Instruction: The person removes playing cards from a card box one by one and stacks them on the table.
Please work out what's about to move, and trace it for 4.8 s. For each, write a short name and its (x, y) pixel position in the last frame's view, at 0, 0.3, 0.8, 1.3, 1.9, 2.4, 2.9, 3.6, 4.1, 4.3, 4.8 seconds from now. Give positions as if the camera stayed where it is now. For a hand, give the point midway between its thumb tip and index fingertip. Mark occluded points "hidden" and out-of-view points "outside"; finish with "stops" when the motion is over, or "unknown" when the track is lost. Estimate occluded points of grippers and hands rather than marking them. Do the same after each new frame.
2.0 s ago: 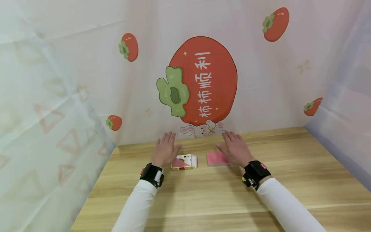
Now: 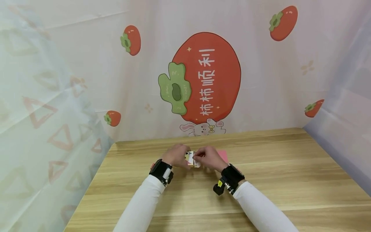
pink playing card: hidden hidden (197, 158) (197, 158) (200, 157) (199, 158) (198, 158) (198, 161) (200, 161) (201, 160) (210, 159)
right hand: (191, 159) (193, 160) (193, 161) (195, 160) (203, 158) (195, 161) (193, 163) (193, 165) (196, 165) (199, 165) (207, 164)

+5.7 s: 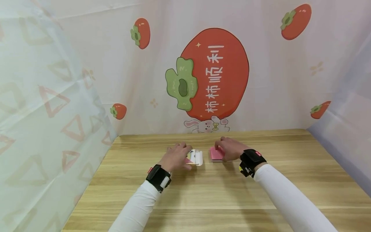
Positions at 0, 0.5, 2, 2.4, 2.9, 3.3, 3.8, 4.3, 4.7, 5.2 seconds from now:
right hand: (216, 157) (216, 156) (216, 157) (215, 157) (215, 156) (210, 151) (200, 156) (198, 159) stops

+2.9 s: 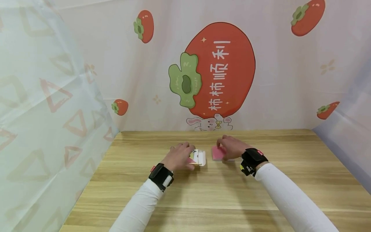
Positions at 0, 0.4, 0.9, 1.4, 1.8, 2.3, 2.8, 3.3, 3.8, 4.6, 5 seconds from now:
pink playing card: (219, 153) (232, 157) (232, 157) (232, 157) (232, 157) (232, 157) (232, 157) (232, 157) (232, 157) (232, 157) hidden
right hand: (217, 155) (213, 151) (203, 155) (201, 158) (201, 159) (200, 160) (201, 161) (206, 161) (211, 159) (209, 158) (205, 165)

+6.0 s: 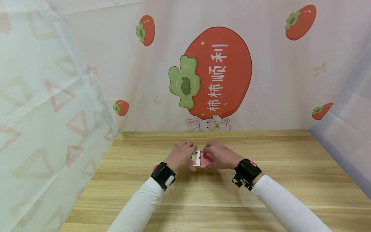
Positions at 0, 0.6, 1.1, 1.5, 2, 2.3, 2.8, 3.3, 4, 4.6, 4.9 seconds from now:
pink playing card: (205, 160) (207, 160) (208, 160) (210, 160) (214, 159) (217, 156) (220, 153) stops
right hand: (202, 164) (204, 165) (207, 165) (208, 166) (212, 165) (214, 162) (218, 157) stops

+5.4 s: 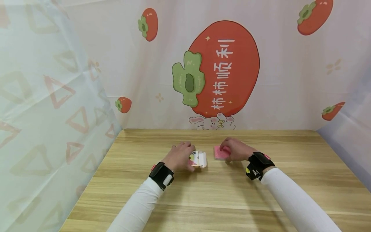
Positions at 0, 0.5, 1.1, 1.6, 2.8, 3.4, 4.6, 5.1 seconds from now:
playing card box: (195, 159) (198, 156) (198, 152) (198, 152) (198, 154) stops
left hand: (192, 161) (196, 158) (197, 155) (198, 155) (197, 156) (195, 157) stops
right hand: (220, 157) (214, 149) (204, 154) (204, 154) (207, 155) (214, 154) (204, 160) (204, 162)

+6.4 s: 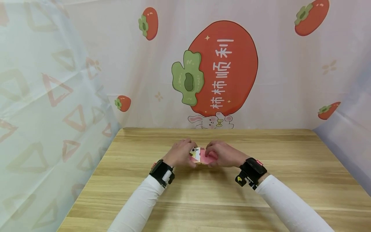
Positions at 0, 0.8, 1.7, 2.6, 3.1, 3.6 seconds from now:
pink playing card: (208, 157) (212, 155) (221, 149) stops
right hand: (205, 162) (210, 160) (219, 153) stops

